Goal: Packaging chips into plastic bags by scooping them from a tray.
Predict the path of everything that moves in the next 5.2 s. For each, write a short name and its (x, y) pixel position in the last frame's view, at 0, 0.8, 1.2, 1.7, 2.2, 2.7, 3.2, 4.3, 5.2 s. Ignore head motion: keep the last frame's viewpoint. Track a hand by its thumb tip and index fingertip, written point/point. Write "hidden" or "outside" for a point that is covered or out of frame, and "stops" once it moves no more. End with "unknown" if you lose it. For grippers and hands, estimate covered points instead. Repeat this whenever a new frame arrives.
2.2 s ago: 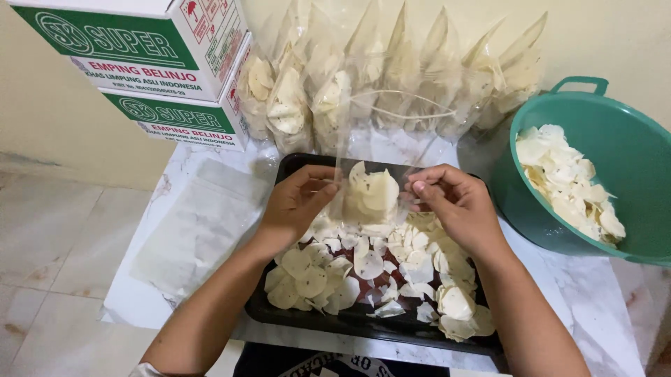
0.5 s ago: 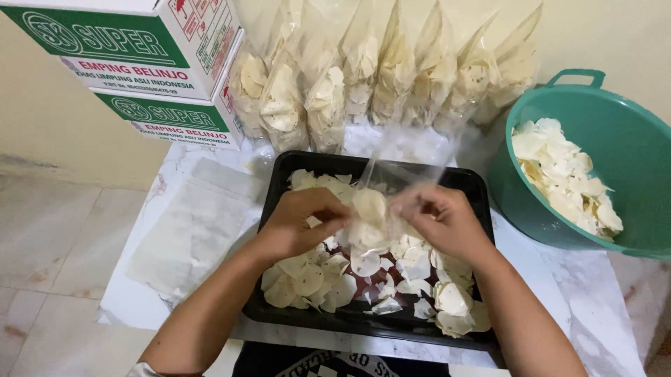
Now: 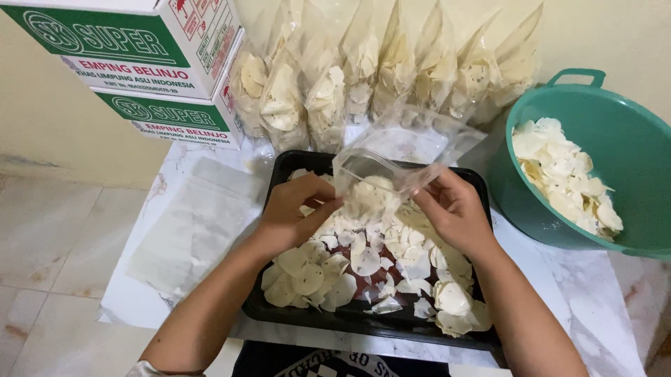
clear zip bag of chips: (386, 173) (364, 200) (349, 207) (331, 223) (320, 219) (307, 209) (377, 210) (357, 206) (357, 201)
small handful of pale chips: hidden hidden hidden hidden hidden (403, 204) (450, 180) hidden hidden
left hand: (339, 200)/(337, 196) (373, 256)/(365, 180) (345, 286)/(353, 206) (303, 300)/(339, 165) (288, 295)/(361, 197) (272, 267)/(312, 142) (381, 260)/(369, 169) (358, 261)/(339, 150) (362, 248)/(338, 152)
right hand: (412, 192)/(409, 186) (390, 238)/(384, 205) (389, 234)/(370, 217) (371, 232)/(360, 215) (403, 243)/(387, 211) (401, 212)/(393, 201) (445, 175)/(463, 161) (413, 220)/(400, 203) (412, 252)/(414, 244)

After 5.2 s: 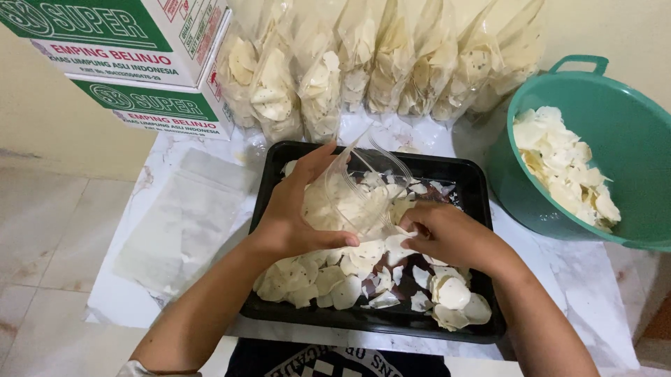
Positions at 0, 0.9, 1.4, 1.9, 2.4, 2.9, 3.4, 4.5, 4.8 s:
small handful of pale chips: (401, 241) (411, 151) (393, 183) hidden hidden hidden hidden hidden hidden
small handful of pale chips: hidden hidden hidden hidden hidden hidden hidden (421, 152) (409, 167)
left hand: (357, 243)/(331, 142) (359, 251)/(346, 161) (359, 252)/(347, 161) (365, 252)/(347, 157) (366, 251)/(348, 154) (365, 252)/(347, 155) (365, 252)/(350, 158) (359, 253)/(350, 164) (359, 252)/(349, 166)
right hand: (408, 245)/(410, 236) (427, 169)/(441, 155) (413, 173)/(415, 167) (412, 186)/(406, 179) (379, 258)/(369, 248) (424, 203)/(423, 187) (407, 250)/(406, 215) (426, 163)/(433, 148) (420, 171)/(425, 162)

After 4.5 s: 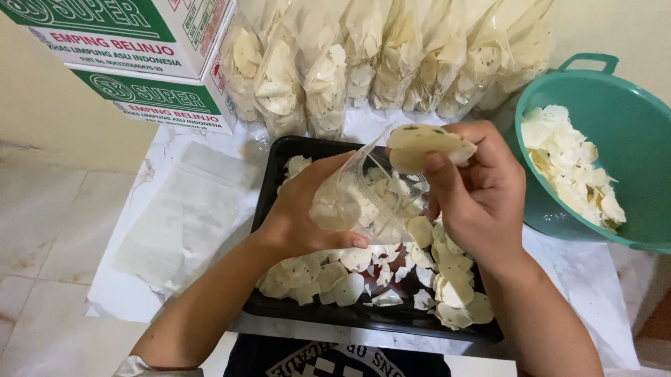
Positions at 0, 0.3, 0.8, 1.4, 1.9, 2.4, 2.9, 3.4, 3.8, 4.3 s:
small handful of pale chips: (428, 147) (415, 162) (392, 184) hidden hidden hidden hidden hidden hidden hidden
small handful of pale chips: hidden hidden hidden hidden hidden hidden hidden (416, 218) (422, 212) (458, 159)
right hand: (432, 158)/(440, 142) (426, 165)/(431, 156) (431, 162)/(428, 124) (424, 228)/(415, 216) (348, 272)/(357, 249) (424, 259)/(415, 243) (410, 248)/(399, 234) (414, 231)/(418, 208) (420, 225)/(417, 206) (472, 167)/(473, 145)

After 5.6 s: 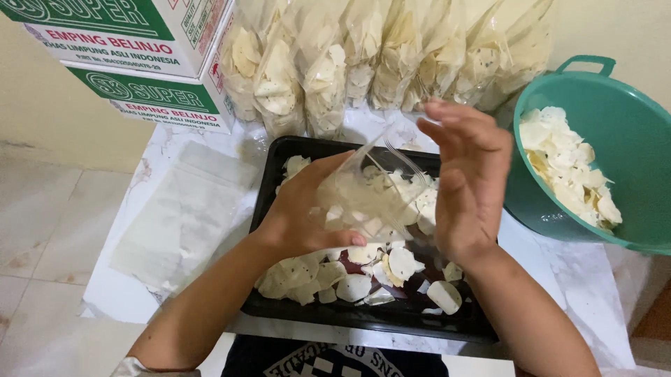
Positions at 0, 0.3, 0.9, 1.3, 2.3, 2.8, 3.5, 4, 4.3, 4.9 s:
clear zip bag of chips: (367, 191) (323, 199) (357, 138) (358, 133) (321, 113) (331, 115) (335, 117) (338, 118) (337, 116) (365, 149)
small handful of pale chips: hidden hidden hidden hidden hidden hidden (385, 193) (399, 223) (362, 222) (516, 105)
left hand: (362, 245)/(351, 157) (299, 223)/(346, 156) (317, 157)/(339, 125) (364, 245)/(337, 152) (349, 200)/(324, 142) (351, 202)/(326, 145) (350, 204)/(327, 150) (353, 208)/(331, 151) (354, 203)/(332, 152) (347, 225)/(348, 164)
right hand: (448, 166)/(449, 124) (374, 207)/(355, 191) (404, 163)/(386, 147) (404, 173)/(377, 155) (391, 177)/(412, 182) (373, 242)/(370, 176) (381, 204)/(374, 179) (403, 237)/(400, 224) (360, 238)/(355, 218) (532, 109)/(564, 91)

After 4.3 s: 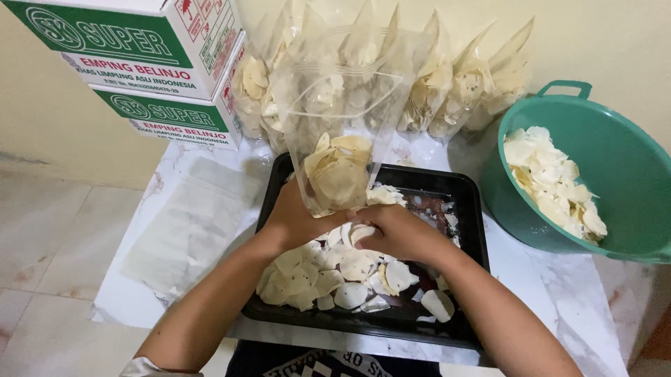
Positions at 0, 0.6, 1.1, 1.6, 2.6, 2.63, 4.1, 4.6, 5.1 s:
clear zip bag of chips: (341, 136) (366, 166) (394, 209) (399, 212) (400, 200) (400, 195) (326, 151) (304, 141) (296, 147)
small handful of pale chips: (363, 234) (498, 129) (474, 184) (412, 220) hidden hidden hidden hidden hidden
left hand: (355, 216)/(335, 169) (348, 236)/(350, 180) (340, 253)/(360, 199) (341, 258)/(357, 201) (343, 262)/(359, 197) (343, 256)/(351, 195) (338, 199)/(320, 165) (329, 186)/(311, 161) (322, 184)/(309, 162)
right hand: (361, 249)/(356, 230) (512, 132)/(538, 118) (493, 200)/(499, 174) (471, 192)/(481, 183) (549, 169)/(532, 114) (551, 165)/(541, 111) (307, 288)/(289, 270) (361, 253)/(345, 243) (305, 238)/(310, 193)

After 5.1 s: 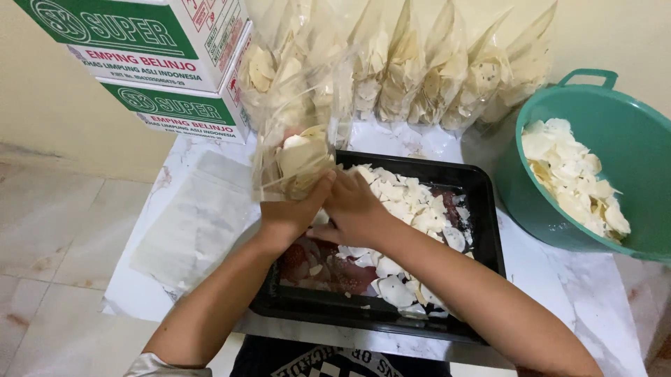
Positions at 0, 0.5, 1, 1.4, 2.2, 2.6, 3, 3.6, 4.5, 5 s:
clear zip bag of chips: (301, 138) (312, 130) (351, 164) (384, 183) (384, 188) (344, 184) (338, 170) (341, 166) (344, 168) (350, 171)
small handful of pale chips: hidden (339, 238) (440, 175) (457, 158) hidden hidden hidden hidden hidden hidden
left hand: (327, 176)/(314, 154) (342, 186)/(301, 135) (359, 221)/(343, 160) (366, 236)/(359, 177) (365, 238)/(359, 176) (356, 235)/(348, 168) (357, 211)/(338, 170) (361, 204)/(340, 168) (359, 203)/(340, 163) (359, 204)/(343, 160)
right hand: (311, 232)/(315, 186) (355, 228)/(339, 221) (459, 179)/(450, 160) (499, 150)/(470, 142) (450, 164)/(454, 151) (392, 274)/(369, 175) (430, 234)/(415, 182) (427, 245)/(408, 246) (414, 271)/(381, 189) (396, 199)/(384, 183)

